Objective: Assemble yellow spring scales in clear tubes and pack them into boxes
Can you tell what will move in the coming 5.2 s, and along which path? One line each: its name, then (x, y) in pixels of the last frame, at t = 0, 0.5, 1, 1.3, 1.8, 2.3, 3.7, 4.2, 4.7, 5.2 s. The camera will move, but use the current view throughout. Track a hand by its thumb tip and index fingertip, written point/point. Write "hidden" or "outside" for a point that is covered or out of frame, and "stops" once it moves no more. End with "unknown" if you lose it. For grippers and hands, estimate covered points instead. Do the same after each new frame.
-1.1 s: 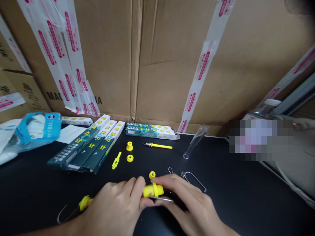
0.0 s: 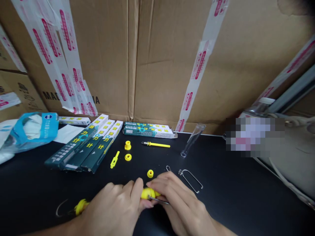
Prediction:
assembled yellow spring scale in clear tube: (120, 199) (123, 193) (123, 198) (123, 198) (137, 184) (145, 170) (168, 172) (196, 152) (214, 142) (240, 132)
long teal and white product box: (147, 127) (147, 127) (147, 127) (147, 127) (147, 127) (147, 127) (147, 127) (149, 129) (149, 128) (141, 160)
left hand: (133, 196)/(140, 201) (145, 197)/(146, 185) (138, 195)/(146, 186) (141, 197)/(142, 194) (117, 195)/(114, 191) (112, 164)/(111, 170) (147, 203)/(146, 200) (146, 131)/(149, 123) (141, 130)/(141, 123) (121, 173)/(127, 155)
right hand: (160, 195)/(147, 191) (151, 206)/(151, 175) (154, 206)/(147, 184) (154, 205)/(148, 190) (163, 186)/(161, 177) (180, 160)/(174, 164) (178, 160)/(169, 150) (207, 146)/(198, 134) (223, 137)/(218, 127) (247, 127)/(244, 116)

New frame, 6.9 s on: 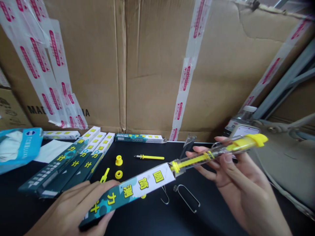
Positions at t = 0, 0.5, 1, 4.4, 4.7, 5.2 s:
long teal and white product box: (129, 191) (129, 190) (128, 190) (127, 196) stops
right hand: (222, 150)/(217, 141) (226, 152)/(221, 144) (224, 157)/(218, 147) (186, 191)/(177, 161) (176, 179)/(169, 176) (175, 174)/(171, 159)

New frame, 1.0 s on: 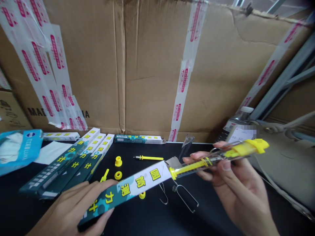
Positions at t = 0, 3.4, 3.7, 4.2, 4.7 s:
long teal and white product box: (127, 190) (127, 195) (128, 198) (127, 196) (127, 199)
left hand: (104, 205)/(111, 183) (109, 206)/(111, 185) (108, 208)/(113, 188) (105, 204)/(113, 187) (105, 205)/(117, 189)
right hand: (221, 157)/(215, 147) (183, 190)/(175, 161) (174, 179)/(167, 176) (173, 174)/(169, 159) (167, 182)/(163, 164)

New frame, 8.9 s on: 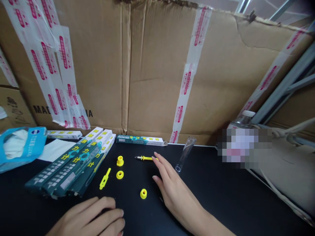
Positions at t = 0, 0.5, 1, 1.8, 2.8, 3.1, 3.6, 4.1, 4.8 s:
yellow rod with metal spring: (149, 158) (154, 173) (156, 176) (155, 199) (149, 205) (145, 201) (143, 213) (147, 205) (156, 192)
yellow plastic ring: (120, 175) (120, 175) (120, 175) (125, 203) (126, 207) (125, 204) (125, 209) (137, 197) (151, 187)
small yellow cap: (144, 194) (144, 194) (144, 194) (144, 194) (144, 194) (144, 194) (144, 194) (144, 194) (136, 202)
right hand: (157, 177)/(152, 161) (160, 174)/(154, 173) (162, 176)/(157, 177) (150, 202)/(154, 202) (143, 211)/(145, 217) (142, 205)/(144, 202) (146, 213)/(147, 226) (148, 207)/(144, 215) (150, 195)/(147, 196)

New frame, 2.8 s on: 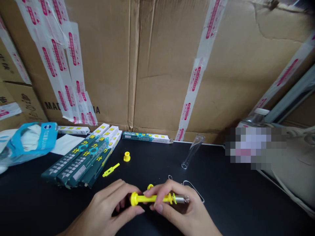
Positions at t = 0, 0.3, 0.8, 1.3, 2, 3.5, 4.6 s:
yellow rod with metal spring: (158, 199) (154, 195) (152, 206) (155, 198) (164, 186) (174, 175) (174, 181)
yellow plastic ring: (134, 199) (133, 196) (134, 201) (145, 191) (158, 182) (178, 180) (182, 185)
small yellow cap: (150, 187) (150, 187) (150, 187) (150, 187) (143, 196) (143, 192) (146, 199)
yellow flanged cap: (127, 157) (127, 157) (127, 157) (127, 157) (127, 157) (137, 173) (139, 176)
left hand: (139, 207)/(140, 200) (139, 206)/(140, 193) (139, 205)/(142, 207) (136, 213)/(143, 174) (142, 199)/(147, 197) (138, 185)/(147, 177) (145, 200)/(152, 197)
right hand: (152, 204)/(154, 210) (151, 198)/(152, 196) (155, 206)/(155, 218) (156, 200)/(151, 208) (157, 189)/(154, 190) (175, 179)/(168, 177) (178, 186)/(168, 178)

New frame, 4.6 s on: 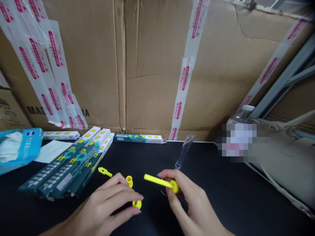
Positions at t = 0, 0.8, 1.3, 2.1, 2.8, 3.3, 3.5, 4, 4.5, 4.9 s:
yellow rod with metal spring: (166, 184) (159, 188) (157, 192) (154, 198) (153, 199) (157, 193) (161, 189) (159, 194) (158, 195) (173, 183)
yellow plastic ring: (174, 187) (165, 192) (165, 195) (164, 201) hidden hidden hidden (166, 199) (166, 199) (178, 187)
small yellow cap: (137, 205) (130, 183) (131, 189) (131, 193) (129, 196) (124, 191) (119, 193) (127, 196) (127, 197) hidden
left hand: (136, 206)/(144, 202) (130, 183)/(134, 180) (131, 192)/(134, 187) (131, 192)/(137, 191) (135, 194)/(134, 193) (126, 190)/(132, 194) (122, 190)/(128, 204) (132, 195)/(134, 196) (131, 195)/(133, 196) (118, 192)/(127, 207)
right hand: (170, 188)/(160, 180) (160, 194)/(153, 190) (157, 196)/(151, 196) (153, 200)/(149, 204) (152, 198)/(149, 204) (158, 192)/(151, 199) (162, 188)/(156, 197) (156, 193)/(153, 198) (157, 193)/(152, 198) (162, 182)/(165, 193)

